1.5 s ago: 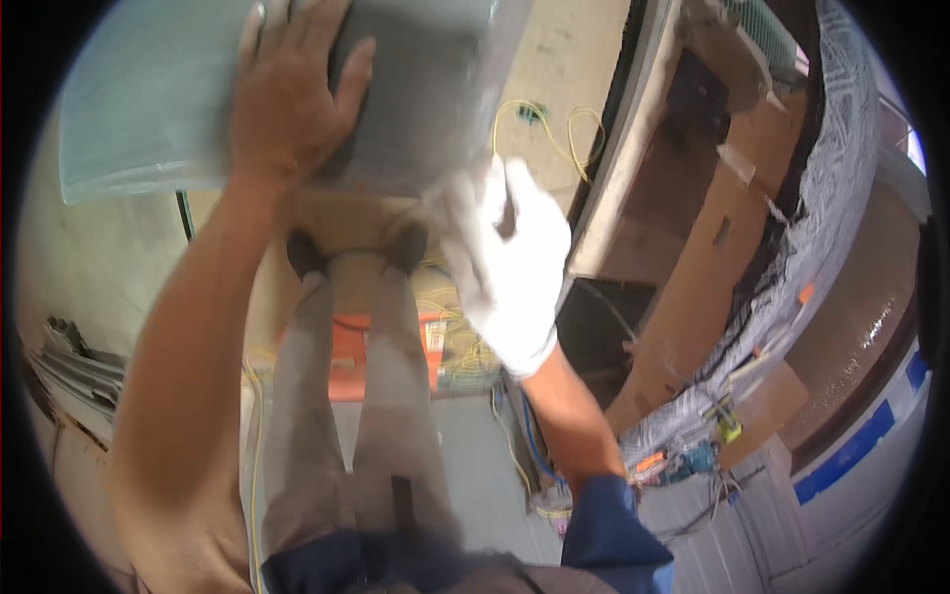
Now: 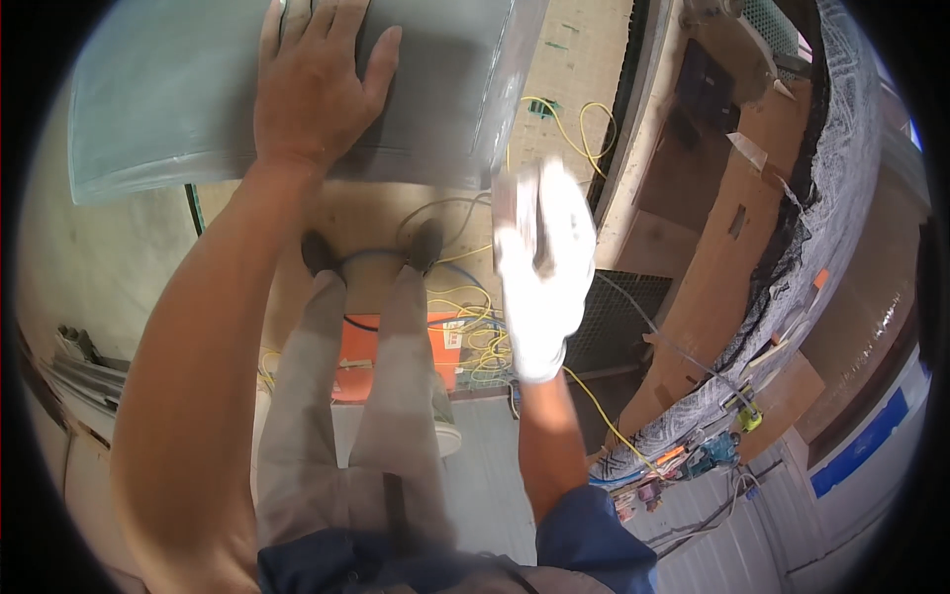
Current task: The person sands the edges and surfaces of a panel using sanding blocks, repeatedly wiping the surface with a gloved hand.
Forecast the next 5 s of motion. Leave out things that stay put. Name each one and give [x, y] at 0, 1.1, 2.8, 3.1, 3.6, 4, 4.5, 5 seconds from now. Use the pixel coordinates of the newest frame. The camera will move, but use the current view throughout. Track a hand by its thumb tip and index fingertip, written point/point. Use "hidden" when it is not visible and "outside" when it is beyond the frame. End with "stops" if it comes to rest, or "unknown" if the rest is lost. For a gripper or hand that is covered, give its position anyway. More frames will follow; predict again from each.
reddish-brown sanding block: [517, 205] [478, 202] outside [540, 85] [524, 109] [506, 172] [556, 42] outside
left hand: [382, 35]/outside [385, 28]/outside [378, 52]/outside [375, 59]/outside [371, 63]/outside outside unknown
right hand: [495, 228]/[546, 172] [491, 224]/[487, 182] [547, 16]/outside [521, 83]/[541, 28] [511, 109]/[544, 65] [487, 188]/[530, 139] [537, 46]/outside outside

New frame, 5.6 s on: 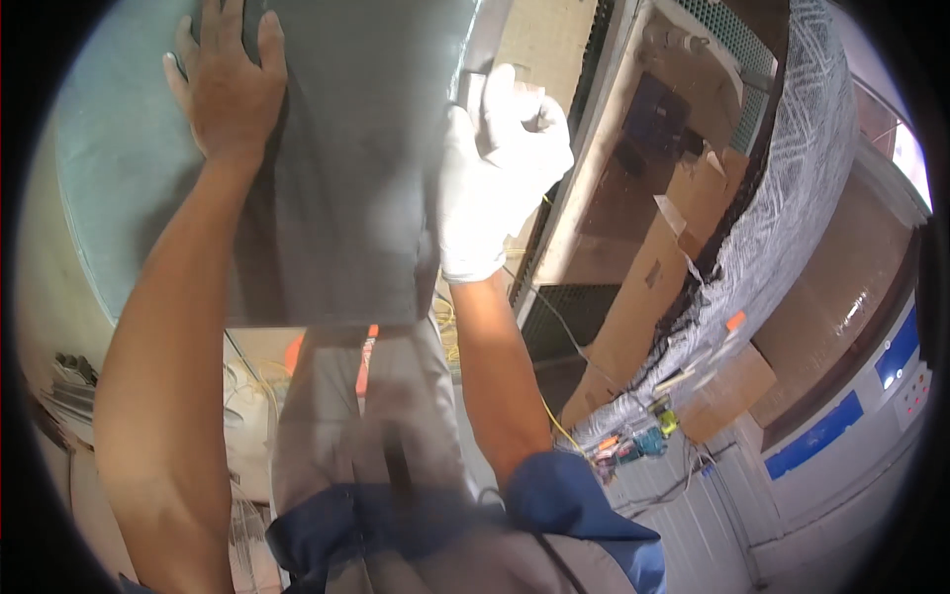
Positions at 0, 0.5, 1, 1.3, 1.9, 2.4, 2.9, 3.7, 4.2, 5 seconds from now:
reddish-brown sanding block: [481, 97] [470, 139] outside outside outside outside outside [485, 79] outside [475, 77]
left hand: [273, 15]/outside [267, 30]/outside [258, 45]/outside [260, 51]/outside [260, 60]/[234, 10] [262, 67]/[235, 16] [259, 71]/[231, 27] [258, 57]/[231, 11] [264, 48]/[237, 5] [264, 56]/[245, 3]
right hand: [465, 141]/[493, 107] [459, 144]/[489, 98] [492, 13]/outside outside outside outside outside [472, 104]/[500, 48] outside [455, 117]/[486, 56]

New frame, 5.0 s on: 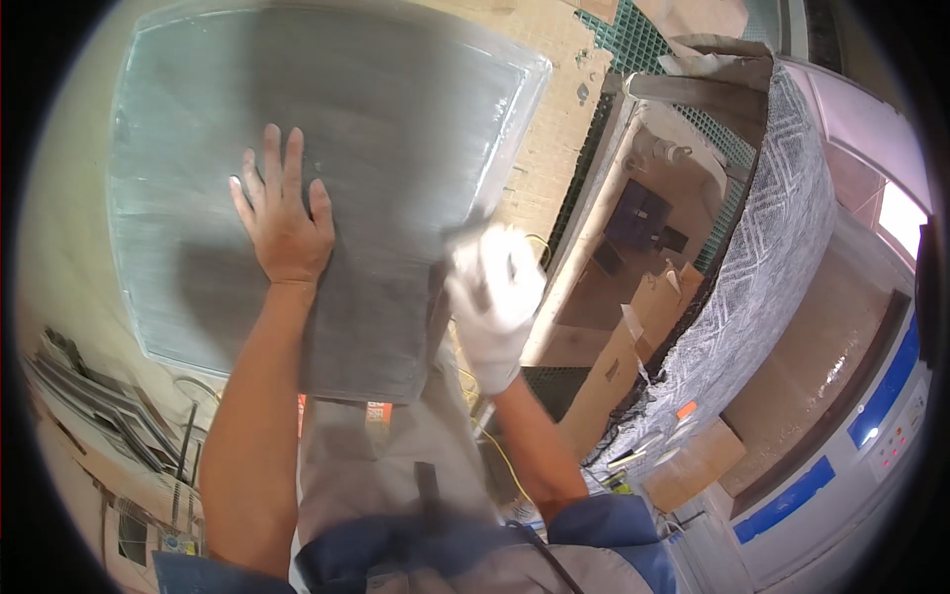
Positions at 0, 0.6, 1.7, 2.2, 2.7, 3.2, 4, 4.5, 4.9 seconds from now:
reddish-brown sanding block: [472, 245] [356, 55] [290, 184] [234, 236] [558, 449] [655, 463] stops
orange air blow gun: hidden [574, 511] [574, 511] [574, 511] [574, 511] [574, 511] [543, 510] [550, 537] [478, 468]
flat square gray sanding sponge: hidden hidden hidden hidden [629, 449] [629, 449] [629, 449] [660, 428] [619, 400]
yellow-ended sanding block: hidden hidden hidden hidden [653, 431] [653, 431] hidden hidden [586, 427]
left hand: [312, 184]/[297, 132] [134, 175]/[116, 153] [138, 170]/[120, 150] [133, 178]/[122, 156] [232, 384]/[224, 374] [598, 410]/[616, 408] [639, 416]/[647, 434] [624, 430]/[664, 419] [578, 427]/[609, 381]
right hand: [455, 270]/[482, 227] [359, 69]/[426, 34] [270, 213]/[306, 174] [217, 267]/[232, 238] [551, 460]/[573, 449] [646, 483]/[655, 486] [535, 504]/[537, 502] [549, 539]/[551, 526] [485, 486]/[488, 469]

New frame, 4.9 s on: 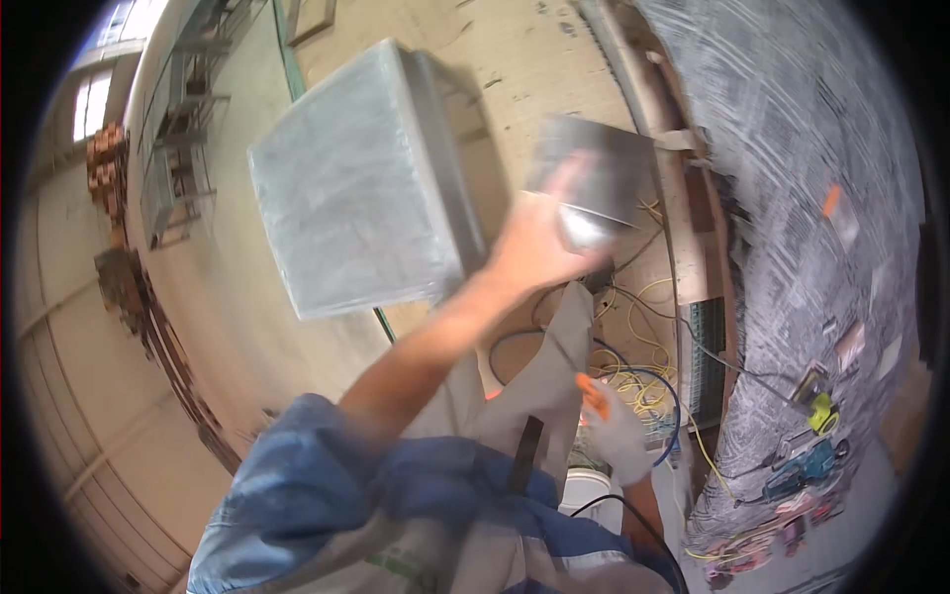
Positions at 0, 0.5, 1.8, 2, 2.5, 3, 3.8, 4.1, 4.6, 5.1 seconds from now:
orange air blow gun: [592, 395] [411, 247] [296, 273] [296, 308] [397, 128] [412, 362] [482, 430] [539, 435] [533, 433] [668, 470]
flat square gray sanding sponge: [591, 166] [286, 337] [294, 311] [303, 290] [307, 287] [314, 284] [394, 318] [437, 324] [468, 318] [475, 329]
yellow-ended sanding block: [588, 227] [298, 346] [296, 329] [304, 316] [302, 318] [313, 316] [394, 341] [422, 348] [466, 344] [470, 339]
left hand: [604, 245]/[572, 158] [295, 342]/[283, 342] [312, 323]/[286, 309] [317, 321]/[297, 294] [315, 325]/[292, 285] [324, 320]/[303, 277] [379, 345]/[390, 331] [397, 336]/[436, 332] [444, 325]/[468, 327] [449, 346]/[457, 336]
right hand: [582, 406]/[593, 388] [382, 279]/[409, 278] [281, 275]/[300, 266] [283, 303]/[300, 289] [383, 174]/[412, 188] [386, 372]/[415, 372] [481, 449]/[495, 437] [514, 472]/[527, 459] [520, 468]/[543, 452] [647, 477]/[649, 468]

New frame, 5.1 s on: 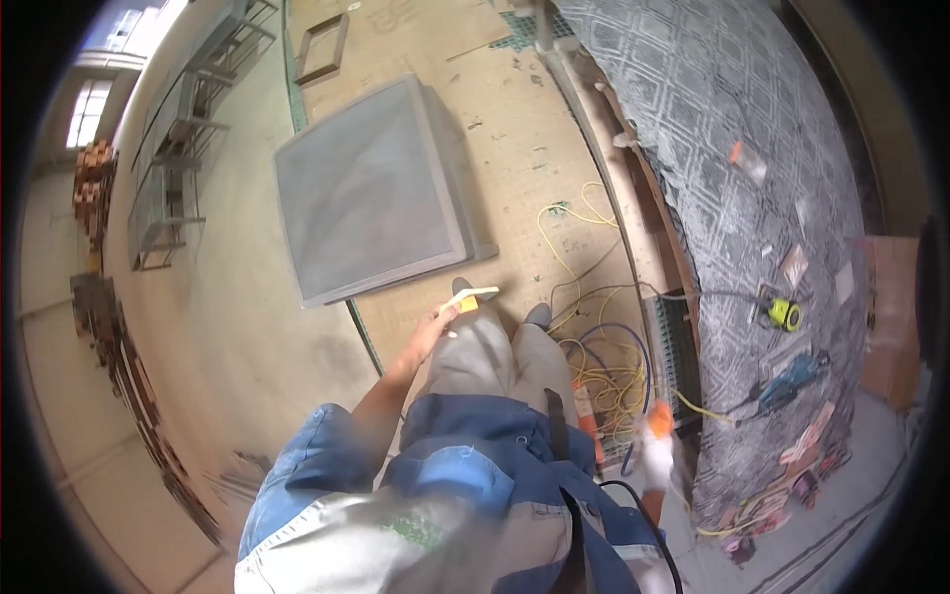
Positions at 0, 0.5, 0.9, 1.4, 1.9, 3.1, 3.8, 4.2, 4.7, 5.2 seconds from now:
orange air blow gun: [661, 420] [821, 434] [791, 428] [791, 428] [791, 428] [791, 428] [462, 310] [481, 317] [563, 319] [823, 442]
flat square gray sanding sponge: [472, 294] [458, 306] [566, 335] [601, 288] [525, 240] [628, 200] [403, 297] [429, 332] [463, 333] [466, 331]
yellow-ended sanding block: [468, 304] [445, 323] [569, 357] [577, 308] [805, 334] hidden hidden hidden hidden hidden
orange-ended gray sanding block: [748, 160] [748, 160] [748, 160] [748, 160] [748, 160] [679, 201] [374, 266] [386, 281] [458, 268] [464, 268]
left hand: [451, 307]/[455, 306] [432, 317]/[440, 323] [551, 349]/[551, 341] [555, 311]/[569, 316] [524, 229]/[541, 197] [636, 220]/[637, 179] [414, 284]/[370, 252] [410, 291]/[409, 275] [440, 271]/[471, 283] [459, 273]/[477, 290]
right hand: [643, 423]/[642, 419] [808, 428]/[814, 428] [575, 377]/[607, 343] [568, 332]/[622, 297] [787, 329]/[811, 345] [750, 433]/[760, 435] [468, 320]/[490, 311] [474, 326]/[495, 308] [556, 340]/[575, 340] [823, 439]/[826, 444]

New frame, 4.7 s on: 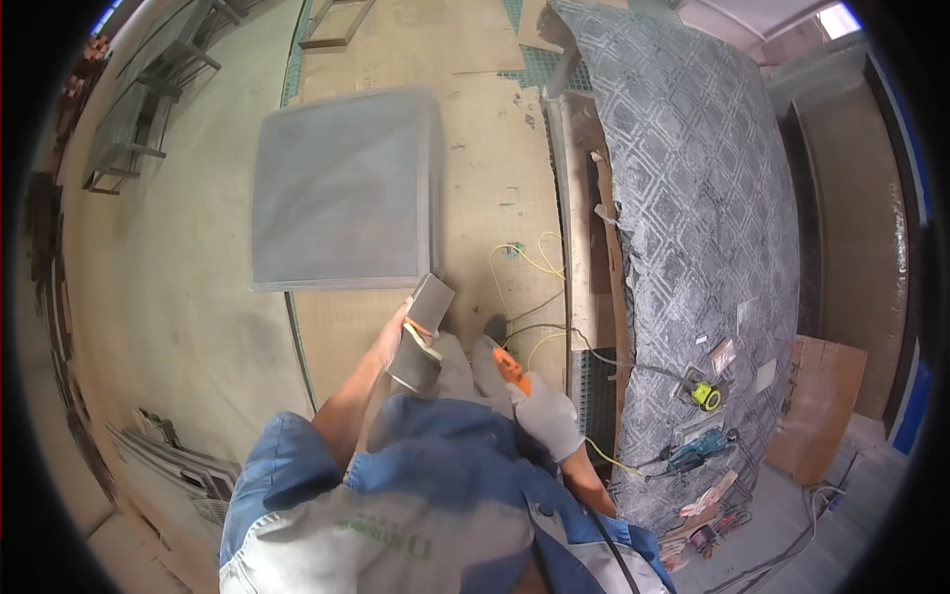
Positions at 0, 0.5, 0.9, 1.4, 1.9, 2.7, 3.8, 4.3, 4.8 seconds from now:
orange air blow gun: [509, 367] [723, 506] [687, 491] [687, 491] [687, 491] [687, 491] hidden hidden hidden
flat square gray sanding sponge: [414, 361] [416, 358] [435, 365] [368, 350] [292, 223] [307, 186] [310, 195] [309, 194] [310, 187]
orange-ended gray sanding block: [429, 303] [433, 302] [479, 317] [436, 283] [413, 229] [407, 210] [353, 73] [295, 87] [246, 105]
left hand: [405, 296]/[431, 315] [422, 302]/[433, 321] [467, 346]/[451, 309] [384, 337]/[378, 320] [259, 199]/[269, 211] [290, 159]/[290, 165] [292, 177]/[293, 184] [303, 180]/[303, 184] [309, 180]/[306, 183]
right hand: [508, 390]/[522, 392] [724, 505]/[726, 509] [561, 344]/[572, 322] [440, 295]/[472, 274] [428, 244]/[458, 213] [416, 221]/[448, 200] [392, 98]/[370, 80] [265, 114]/[267, 117] [287, 114]/[268, 103]

